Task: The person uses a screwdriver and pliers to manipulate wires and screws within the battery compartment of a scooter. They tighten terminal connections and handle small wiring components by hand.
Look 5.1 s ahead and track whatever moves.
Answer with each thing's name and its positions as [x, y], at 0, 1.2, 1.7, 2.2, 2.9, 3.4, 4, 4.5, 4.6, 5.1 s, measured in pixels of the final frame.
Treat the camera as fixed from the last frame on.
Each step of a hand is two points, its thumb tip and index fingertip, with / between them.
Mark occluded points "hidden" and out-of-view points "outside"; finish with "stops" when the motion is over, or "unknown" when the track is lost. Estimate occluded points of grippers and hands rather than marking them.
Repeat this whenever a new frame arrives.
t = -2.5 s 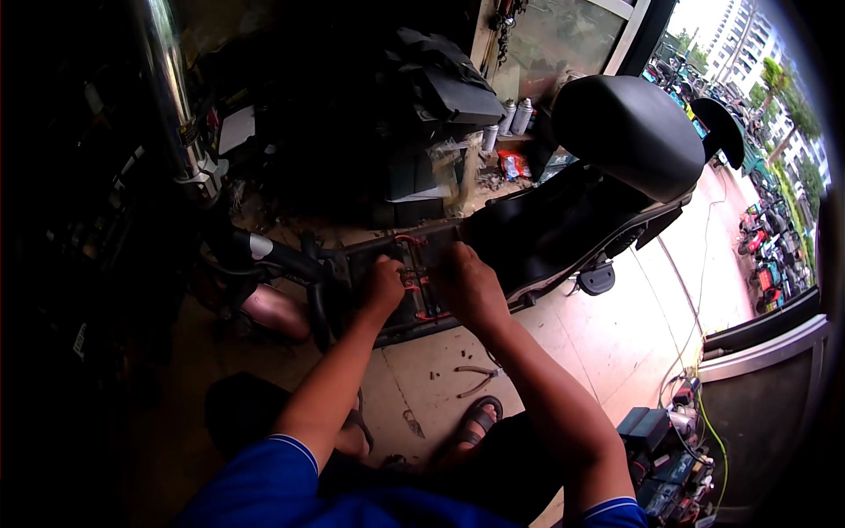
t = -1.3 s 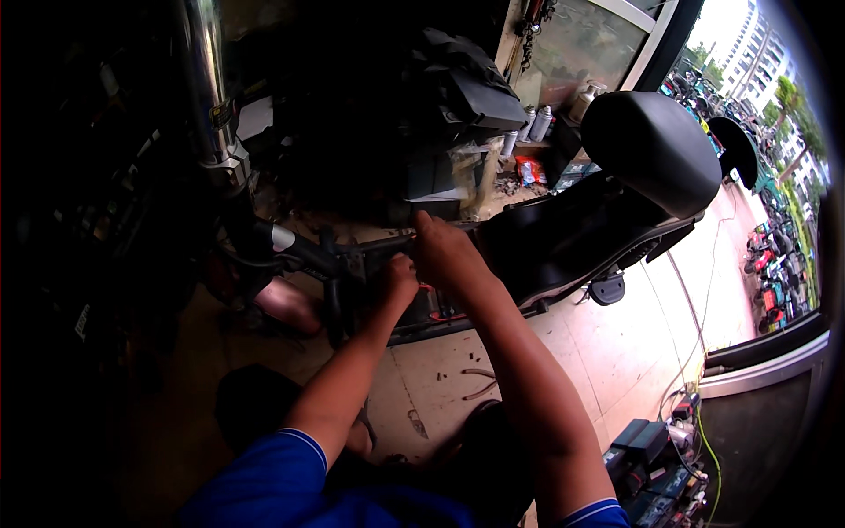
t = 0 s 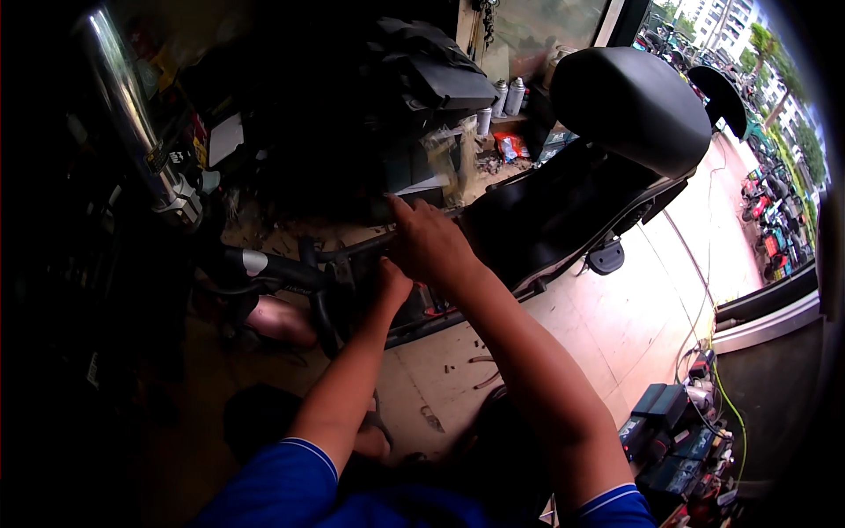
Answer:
right hand: [401, 237]/[405, 219] [384, 241]/[389, 216] [390, 233]/[393, 211] [392, 237]/[395, 212] [380, 237]/[388, 221] [384, 241]/[388, 230] [386, 241]/[400, 226] [394, 240]/[395, 224] stops

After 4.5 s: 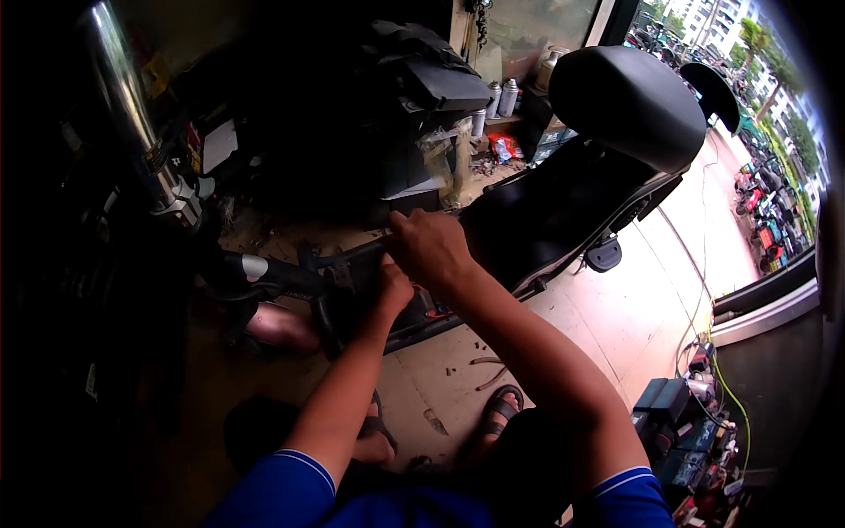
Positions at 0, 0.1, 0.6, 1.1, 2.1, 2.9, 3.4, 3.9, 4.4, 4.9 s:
screwdriver with dark red and yellow handle: [385, 222] [387, 219] [387, 215] [379, 225] [387, 217] [388, 194] [500, 250] [651, 315] [662, 377] [665, 421]
left hand: [419, 270]/[407, 239] [417, 269]/[404, 238] [414, 267]/[401, 238] [418, 266]/[398, 234] [424, 224]/[411, 215] [399, 250]/[387, 238] [412, 263]/[394, 262] [401, 266]/[389, 265] [459, 345]/[456, 333] [475, 366]/[472, 360]
right hand: [398, 242]/[399, 227] [400, 240]/[400, 224] [395, 238]/[399, 221] [397, 240]/[386, 218] [385, 239]/[396, 226] [385, 193]/[403, 181] [504, 268]/[516, 236] [671, 305]/[674, 276] [674, 422]/[683, 405] [630, 492]/[643, 470]

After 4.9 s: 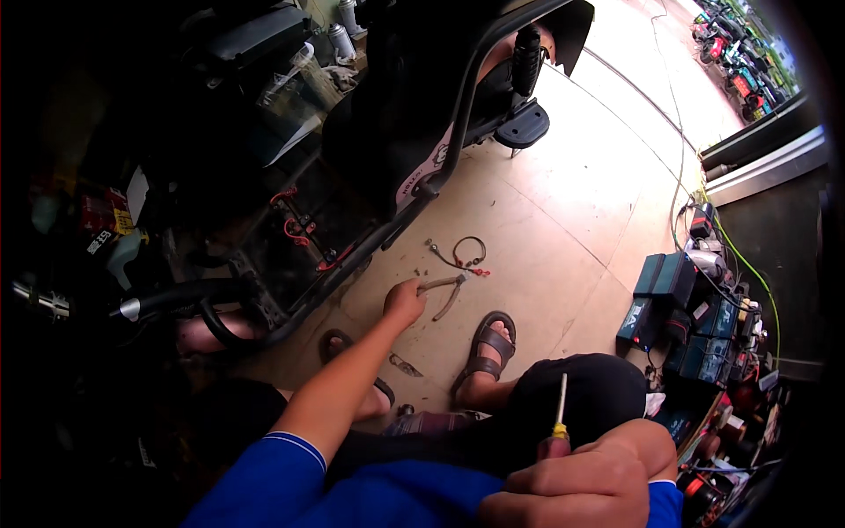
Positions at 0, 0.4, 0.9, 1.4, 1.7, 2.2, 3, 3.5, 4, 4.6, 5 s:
screwdriver with dark red and yellow handle: [558, 433] [617, 351] [558, 394] [497, 377] [416, 364] [430, 351] [385, 302] [386, 269] [393, 260] [387, 268] [382, 258]
small terminal screw: [417, 272] [417, 272] [414, 266] [425, 268] [421, 263] [337, 302] [345, 301] [355, 297] [359, 295] [357, 298] [330, 281]
left hand: [423, 295]/[420, 289] [417, 280]/[415, 267] [409, 275]/[412, 268] [426, 275]/[427, 260] [413, 265]/[411, 240] [333, 299]/[331, 273] [337, 299]/[363, 298] [365, 308]/[375, 296] [364, 305]/[381, 301] [362, 311]/[374, 303] [335, 292]/[354, 299]
right hand: outside [501, 392]/[467, 358] [455, 425]/[462, 389] [393, 423]/[384, 390] [442, 392]/[421, 361] [445, 308]/[440, 277] [446, 277]/[434, 275] [425, 249]/[431, 260] [418, 262]/[435, 258] [409, 290]/[403, 274] [393, 290]/[391, 277]

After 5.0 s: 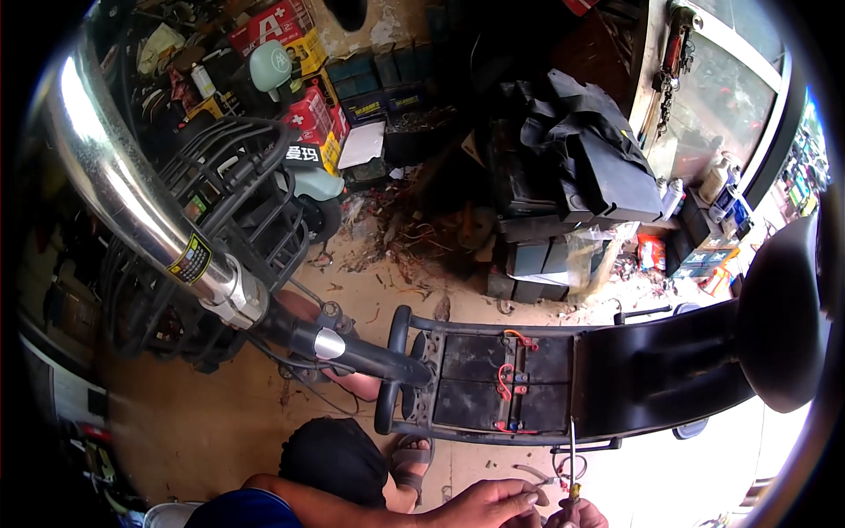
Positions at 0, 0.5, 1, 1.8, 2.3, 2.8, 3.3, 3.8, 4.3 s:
screwdriver with dark red and yellow handle: [574, 492] [555, 493] [557, 498] [567, 488] [399, 521] [285, 483] [136, 421] [273, 304] [388, 223]
small terminal screw: [541, 492] [530, 457] [520, 445] hidden hidden hidden hidden hidden hidden
left hand: [533, 497]/[540, 510] [524, 464]/[535, 475] [516, 457]/[529, 460] [482, 507]/[505, 496] outside [278, 521]/[300, 503] [155, 417]/[167, 417] [228, 404]/[233, 399] [255, 438]/[260, 428]
right hand: [569, 524]/[563, 502] [565, 524]/[557, 502] outside/[569, 504] [555, 521]/[541, 498] outside [305, 522]/[297, 516] [153, 446]/[146, 427] [270, 311]/[276, 306] [382, 237]/[392, 235]

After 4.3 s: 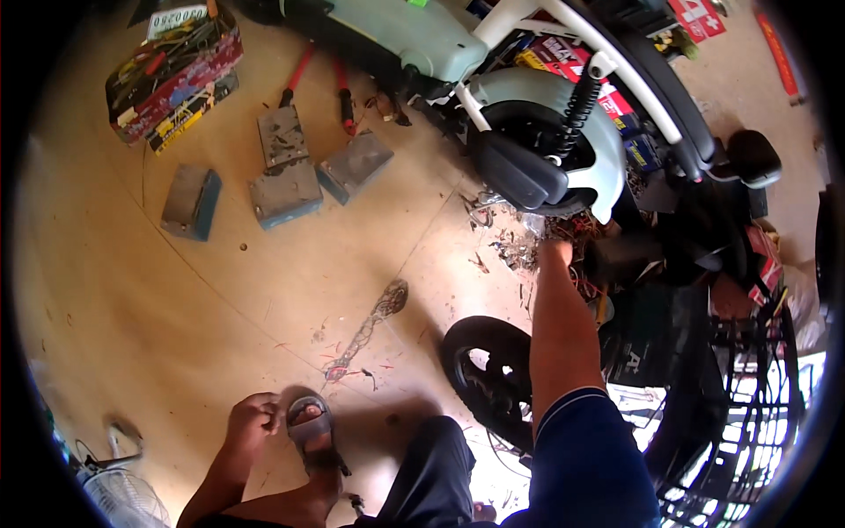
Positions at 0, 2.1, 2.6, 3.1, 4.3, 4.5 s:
screwdriver with dark red and yellow handle: [549, 238] [526, 243] [544, 244] [402, 340] outside outside
left hand: [267, 422]/[272, 402] [240, 450]/[246, 432] [243, 444]/[249, 424] [254, 402]/[265, 386] outside outside
right hand: [534, 243]/[538, 246] [513, 242]/[520, 245] [539, 241]/[547, 248] [391, 332]/[387, 337] outside outside

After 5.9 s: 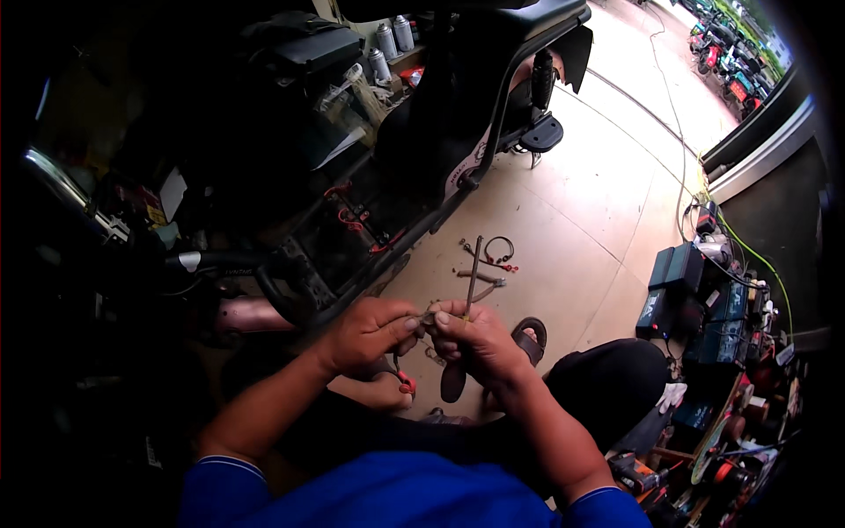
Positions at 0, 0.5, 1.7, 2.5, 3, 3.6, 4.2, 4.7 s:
screwdriver with dark red and yellow handle: [465, 321] [481, 310] [453, 202] [429, 231] [413, 246] [402, 248] [429, 249] [426, 248]
short wire with red terminal cap: [399, 360] [397, 319] [348, 241] [347, 234] [341, 227] [335, 231] [330, 237] [329, 242]
small terminal screw: [426, 319] [406, 285] [350, 224] [348, 209] [337, 199] [328, 209] [340, 214] [337, 214]
left hand: [414, 322]/[419, 335] [396, 285]/[410, 296] [345, 229]/[354, 221] [339, 212]/[355, 217] [317, 195]/[339, 199] [306, 191]/[328, 199] [311, 209]/[330, 216] [322, 208]/[342, 220]
right hand: [439, 314]/[432, 314] [453, 308]/[455, 289] [450, 252]/[456, 219] [463, 289]/[464, 234] [462, 294]/[454, 250] [450, 292]/[438, 254] [486, 291]/[481, 254] [478, 288]/[474, 254]

